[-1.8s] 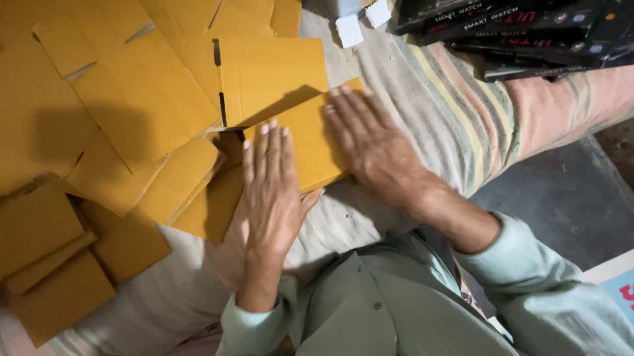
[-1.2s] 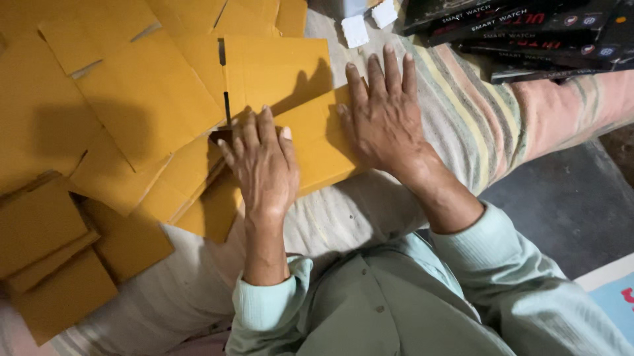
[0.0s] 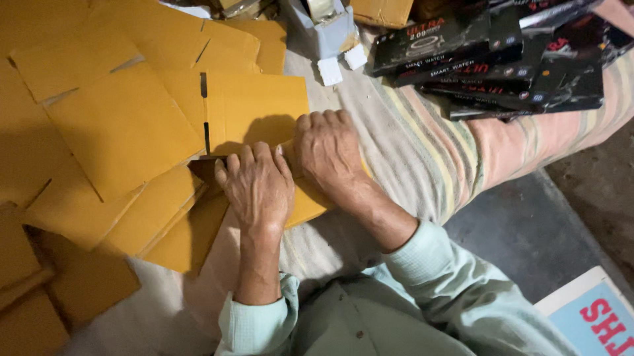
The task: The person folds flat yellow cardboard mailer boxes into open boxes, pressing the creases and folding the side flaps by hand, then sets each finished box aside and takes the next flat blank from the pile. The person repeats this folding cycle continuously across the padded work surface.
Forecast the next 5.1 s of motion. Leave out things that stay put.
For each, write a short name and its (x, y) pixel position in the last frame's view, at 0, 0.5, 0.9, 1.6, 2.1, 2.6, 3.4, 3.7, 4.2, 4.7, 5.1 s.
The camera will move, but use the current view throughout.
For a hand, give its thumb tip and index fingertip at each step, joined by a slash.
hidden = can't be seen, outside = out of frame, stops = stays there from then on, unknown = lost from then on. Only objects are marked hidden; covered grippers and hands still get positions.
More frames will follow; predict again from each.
left hand: (277, 149)/(266, 159) (275, 148)/(270, 155) (276, 145)/(269, 155) (277, 149)/(271, 147) (281, 152)/(277, 152) (277, 156)/(274, 152) (278, 151)/(271, 155) (280, 147)/(266, 156) (272, 142)/(265, 149) (263, 149)/(258, 145) (269, 146)/(256, 139)
right hand: (291, 139)/(305, 135) (296, 141)/(309, 135) (285, 147)/(298, 126) (297, 152)/(301, 137) (291, 149)/(299, 136) (290, 155)/(296, 144) (287, 152)/(303, 140) (303, 144)/(311, 137) (311, 142)/(312, 127) (310, 133)/(314, 108) (312, 139)/(321, 106)

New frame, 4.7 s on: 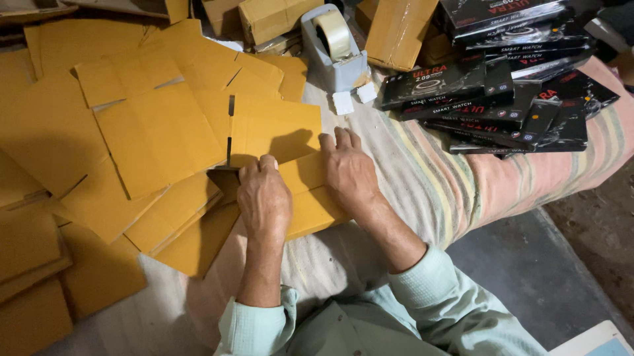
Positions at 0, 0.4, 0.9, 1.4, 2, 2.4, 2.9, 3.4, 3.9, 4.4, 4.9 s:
left hand: (276, 167)/(271, 164) (282, 164)/(270, 158) (288, 186)/(261, 165) (290, 194)/(262, 167) (303, 201)/(282, 173) (316, 235)/(277, 183) (301, 237)/(269, 183) (309, 234)/(274, 182) (295, 185)/(285, 156) (276, 160)/(262, 165) (321, 241)/(298, 175)
right hand: (320, 156)/(325, 134) (321, 162)/(332, 133) (311, 185)/(335, 144) (318, 188)/(338, 147) (326, 187)/(330, 150) (331, 204)/(338, 159) (351, 204)/(334, 165) (338, 210)/(332, 164) (306, 181)/(301, 151) (313, 154)/(330, 141) (318, 236)/(312, 161)

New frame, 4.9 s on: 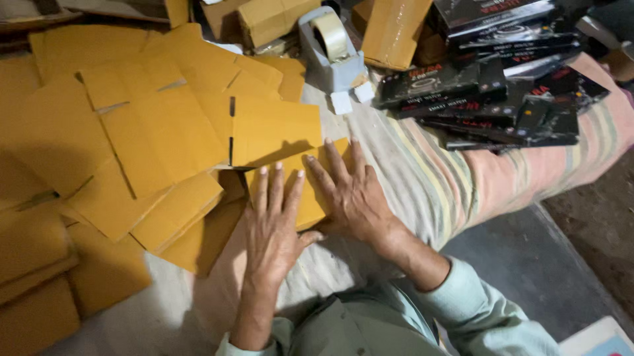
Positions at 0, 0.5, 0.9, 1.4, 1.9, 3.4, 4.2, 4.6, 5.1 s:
left hand: (321, 239)/(298, 174) (298, 194)/(273, 169) (296, 179)/(278, 153) (288, 172)/(278, 157) (290, 171)/(272, 157) (295, 174)/(269, 162) (306, 182)/(264, 157) (288, 179)/(267, 162) (288, 171)/(269, 170)
right hand: (319, 234)/(312, 159) (321, 184)/(334, 151) (315, 171)/(316, 139) (316, 166)/(311, 143) (315, 164)/(331, 142) (318, 161)/(335, 143) (332, 161)/(334, 132) (324, 161)/(332, 134) (320, 164)/(336, 148)

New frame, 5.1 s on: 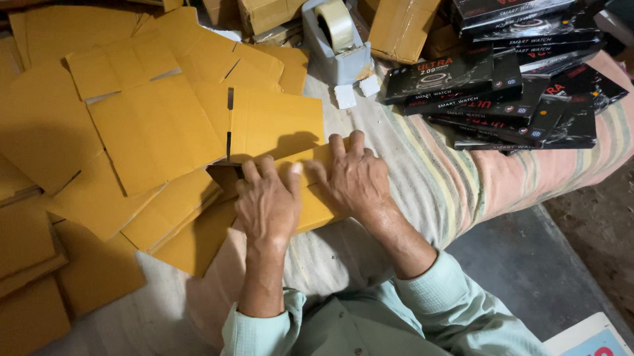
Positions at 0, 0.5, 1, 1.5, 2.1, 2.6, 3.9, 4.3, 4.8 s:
yellow cardboard mailer box: (304, 187) (304, 189) (304, 188) (304, 189) (307, 191) (296, 168) (304, 191) stops
left hand: (289, 167)/(269, 166) (292, 170)/(270, 168) (288, 170)/(269, 163) (284, 173)/(270, 162) (282, 192)/(249, 182) (292, 210)/(232, 165) (304, 248)/(270, 205) (291, 245)/(301, 220) (275, 215)/(247, 189)
right hand: (322, 161)/(339, 144) (322, 159)/(341, 148) (319, 157)/(340, 146) (327, 157)/(342, 149) (335, 169)/(356, 147) (346, 185)/(347, 145) (319, 207)/(305, 165) (360, 197)/(347, 199) (327, 183)/(357, 133)

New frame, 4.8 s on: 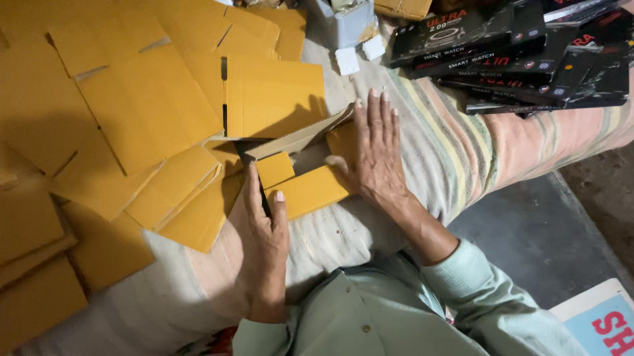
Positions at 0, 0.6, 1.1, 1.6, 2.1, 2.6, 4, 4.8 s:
left hand: (278, 190)/(249, 164) (268, 213)/(245, 167) (276, 212)/(270, 170) (317, 158)/(300, 131) (310, 152)/(294, 131) (329, 132)/(312, 132) (283, 149)/(278, 155) (297, 149)/(290, 148)
right hand: (330, 155)/(361, 101) (284, 188)/(299, 136) (287, 176)/(294, 130) (340, 144)/(349, 110) (348, 138)/(351, 107) (345, 135)/(350, 107) (312, 139)/(321, 138) (310, 144)/(315, 137)

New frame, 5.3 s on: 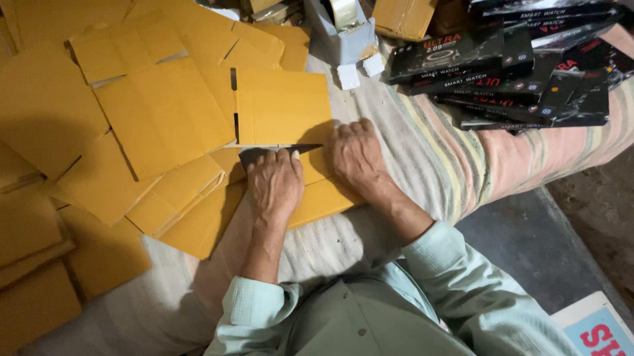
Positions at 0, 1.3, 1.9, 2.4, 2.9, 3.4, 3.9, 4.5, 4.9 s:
left hand: (296, 154)/(287, 159) (315, 215)/(296, 176) (311, 225)/(289, 178) (310, 224)/(281, 180) (308, 220)/(280, 180) (286, 192)/(261, 166) (290, 190)/(268, 163) (301, 176)/(287, 150) (307, 169)/(290, 147)
right hand: (328, 148)/(333, 145) (323, 215)/(321, 162) (345, 201)/(334, 159) (351, 195)/(343, 155) (340, 207)/(339, 158) (334, 179)/(346, 138) (330, 176)/(342, 134) (321, 172)/(337, 129) (319, 165)/(333, 131)

